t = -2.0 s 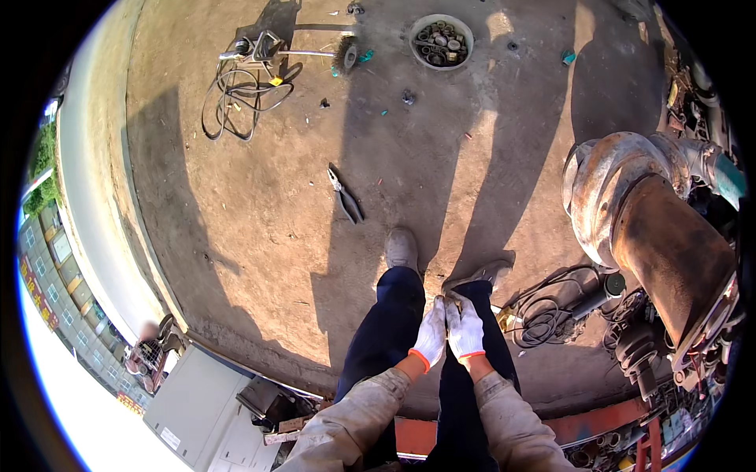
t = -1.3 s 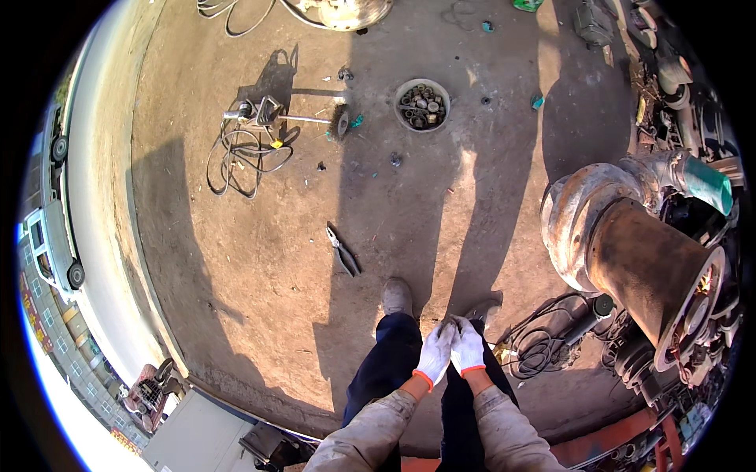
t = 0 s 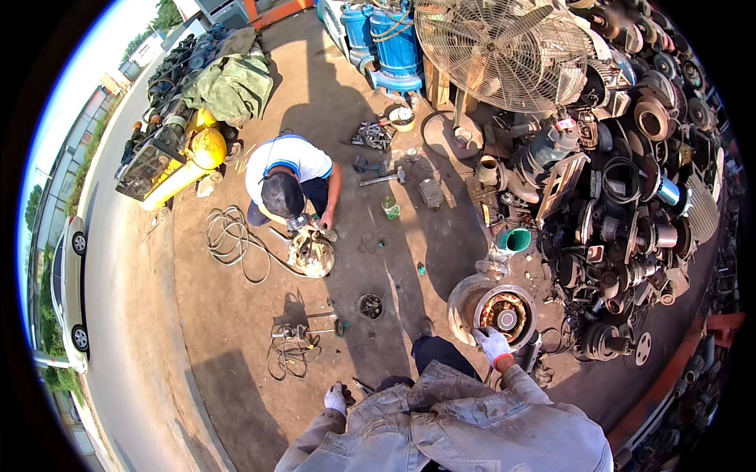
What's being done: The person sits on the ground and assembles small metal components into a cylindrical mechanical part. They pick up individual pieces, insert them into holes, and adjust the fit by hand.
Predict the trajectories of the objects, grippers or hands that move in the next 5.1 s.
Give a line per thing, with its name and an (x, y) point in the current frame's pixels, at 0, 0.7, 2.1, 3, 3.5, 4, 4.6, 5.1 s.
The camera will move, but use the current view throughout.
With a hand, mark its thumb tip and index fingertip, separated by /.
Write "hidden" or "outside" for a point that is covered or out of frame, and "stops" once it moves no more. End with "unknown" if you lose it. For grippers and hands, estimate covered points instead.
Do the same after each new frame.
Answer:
round metal fan cover with mesh bottom: (402, 118) (402, 118) (399, 119) (408, 132) (437, 152) (423, 188) (396, 350) (425, 361)
white plastic fan impeller: (404, 113) (404, 113) (401, 114) (412, 127) (440, 145) (430, 180) (402, 342) (430, 353)
handful of rusty bolts: (346, 393) (347, 285) (429, 176) (434, 180) (371, 254) (342, 397) (335, 426) (392, 405)
left hand: (337, 382)/(343, 387) (339, 270)/(345, 277) (430, 173)/(431, 178) (438, 173)/(437, 178) (372, 246)/(377, 250) (325, 388)/(335, 391) (322, 411)/(331, 416) (387, 398)/(391, 400)
right hand: (474, 333)/(477, 334) (494, 266)/(494, 270) (404, 137)/(407, 134) (431, 148)/(430, 147) (467, 168)/(467, 167) (452, 216)/(450, 215) (412, 384)/(412, 385) (436, 387)/(436, 388)

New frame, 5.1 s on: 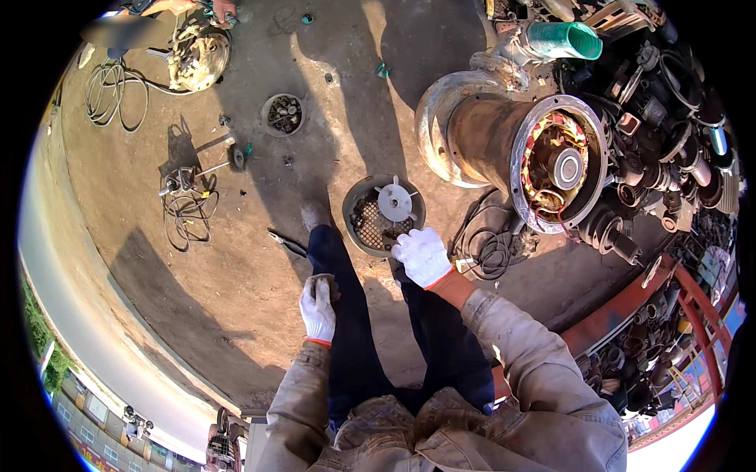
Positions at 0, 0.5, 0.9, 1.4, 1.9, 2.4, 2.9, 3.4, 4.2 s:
round metal fan cover with mesh bottom: (384, 215) (378, 184) stops
white plastic fan impeller: (395, 202) (382, 174) (378, 173) (380, 176) (379, 177) (379, 177) (378, 175) (369, 176) (358, 162)
left hand: (320, 277)/(327, 277) (404, 253)/(392, 252) (383, 232)/(385, 230) (345, 193)/(341, 186) (359, 199)/(354, 193) (349, 187)/(348, 180) (348, 186)/(342, 170) (347, 188)/(339, 171) (344, 176)/(331, 166)
right hand: (400, 256)/(400, 257) (400, 216)/(403, 216) (396, 209)/(399, 207) (385, 216)/(383, 206) (389, 223)/(387, 214) (398, 212)/(396, 196) (387, 163)/(374, 155) (380, 171)/(380, 161) (369, 153)/(367, 151)

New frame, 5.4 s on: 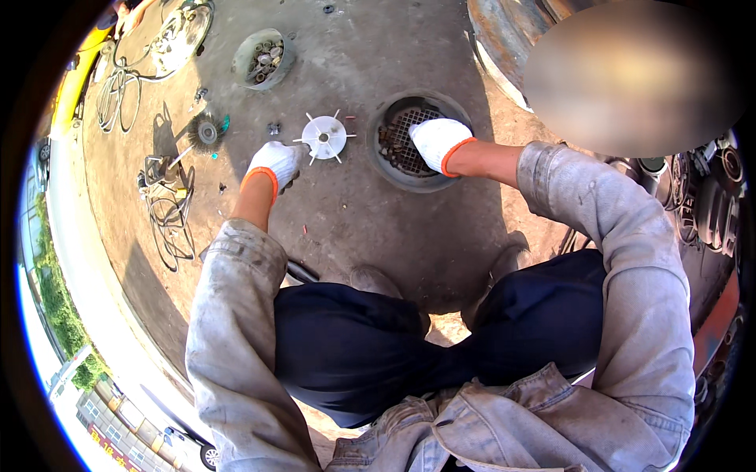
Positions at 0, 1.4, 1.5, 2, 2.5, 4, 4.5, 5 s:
handful of rusty bolts: hidden (274, 166) (276, 160) (347, 132) (333, 120) (316, 131) (305, 141) (313, 138)
left hand: (302, 147)/(295, 172) (261, 159)/(263, 140) (267, 154)/(267, 128) (346, 128)/(352, 112) (327, 123)/(335, 104) (302, 125)/(308, 110) (273, 128)/(299, 115) (273, 121)/(313, 114)
right hand: (421, 144)/(421, 137) (384, 162)/(386, 155) (384, 158)/(386, 153) (397, 124)/(396, 119) (354, 114)/(349, 107) (434, 156)/(429, 147) (402, 135)/(399, 126) (399, 143)/(392, 128)

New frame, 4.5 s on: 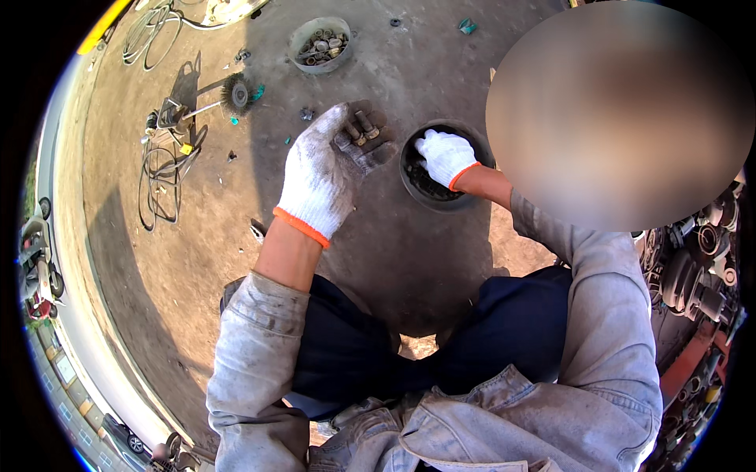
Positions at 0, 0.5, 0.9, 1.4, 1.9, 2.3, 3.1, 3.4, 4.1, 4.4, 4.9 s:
handful of rusty bolts: (363, 130) (371, 130) (402, 118) (403, 115) (372, 118) (353, 112) (355, 112) (358, 116) (388, 124) (378, 120) (375, 126)
left hand: (338, 107)/(364, 104) (340, 100)/(378, 108) (377, 103)/(402, 101) (378, 100)/(403, 92) (364, 104)/(368, 94) (367, 113)/(367, 98) (368, 116)/(370, 101) (370, 120)/(376, 108) (383, 104)/(390, 98) (370, 101)/(375, 96) (376, 106)/(379, 96)
right hand: (422, 157)/(421, 148) (420, 163)/(416, 148) (423, 122)/(431, 87) (424, 125)/(419, 92) (430, 130)/(429, 110) (436, 170)/(431, 158) (436, 149)/(427, 140) (429, 146)/(429, 140) (419, 110)/(420, 96) (448, 158)/(451, 150) (466, 163)/(457, 156)

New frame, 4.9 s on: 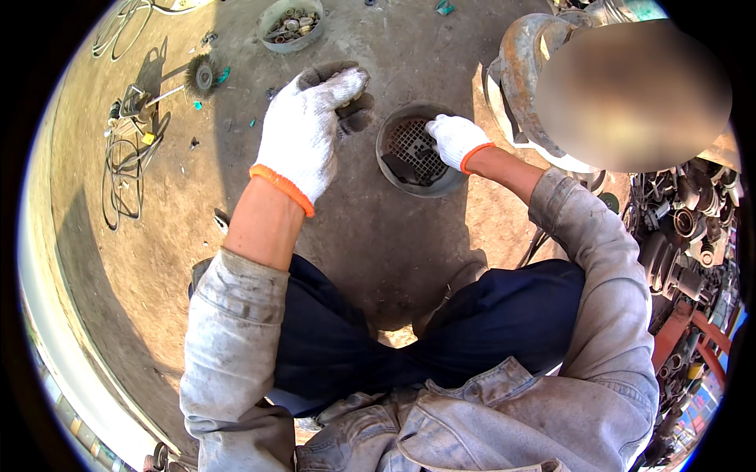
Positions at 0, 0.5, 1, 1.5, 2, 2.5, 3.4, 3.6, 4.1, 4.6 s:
handful of rusty bolts: (350, 99) (367, 91) (382, 78) (386, 81) (392, 75) (399, 72) (377, 87) (383, 90) (385, 94) (375, 114)
left hand: (352, 77)/(355, 69) (351, 65)/(378, 67) (386, 82)/(390, 64) (368, 68)/(385, 55) (364, 62)/(393, 53) (362, 55)/(395, 45) (378, 75)/(382, 63) (367, 61)/(390, 61) (350, 46)/(402, 63) (376, 80)/(390, 78)
right hand: (440, 144)/(430, 137) (427, 95)/(419, 82) (420, 88)/(416, 56) (420, 89)/(414, 63) (428, 79)/(426, 60) (437, 81)/(438, 56) (395, 103)/(401, 70) (408, 90)/(415, 63) (426, 94)/(420, 71) (398, 105)/(397, 83)

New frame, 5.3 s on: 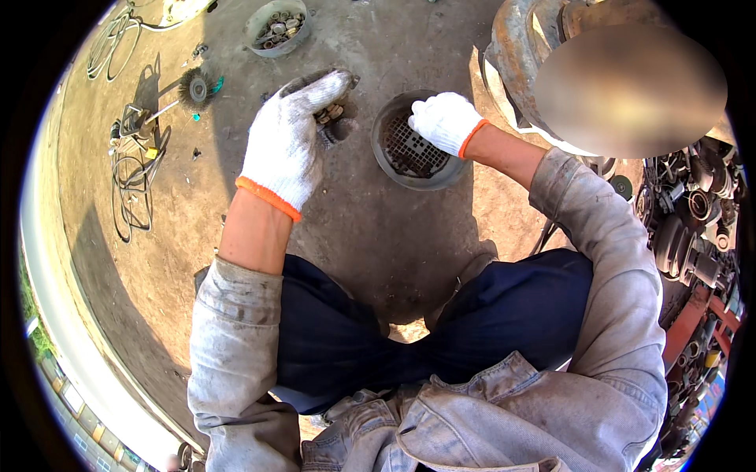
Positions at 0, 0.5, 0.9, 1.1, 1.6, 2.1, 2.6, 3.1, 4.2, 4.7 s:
handful of rusty bolts: (330, 113) (330, 115) (330, 117) (334, 120) (347, 123) (347, 126) (383, 119) (378, 104) (389, 105) (395, 101)
left hand: (335, 77)/(345, 74) (329, 79)/(343, 78) (334, 80)/(346, 80) (339, 85)/(350, 85) (350, 92)/(362, 88) (357, 97)/(364, 95) (379, 96)/(386, 95) (374, 82)/(379, 79) (380, 77)/(388, 74) (381, 71)/(388, 68)
right hand: (422, 121)/(424, 119) (434, 159)/(425, 157) (420, 145)/(411, 135) (405, 158)/(390, 153) (413, 166)/(403, 160) (405, 151)/(401, 150) (415, 94)/(397, 82) (408, 85)/(386, 67) (414, 89)/(403, 68) (420, 90)/(417, 67)

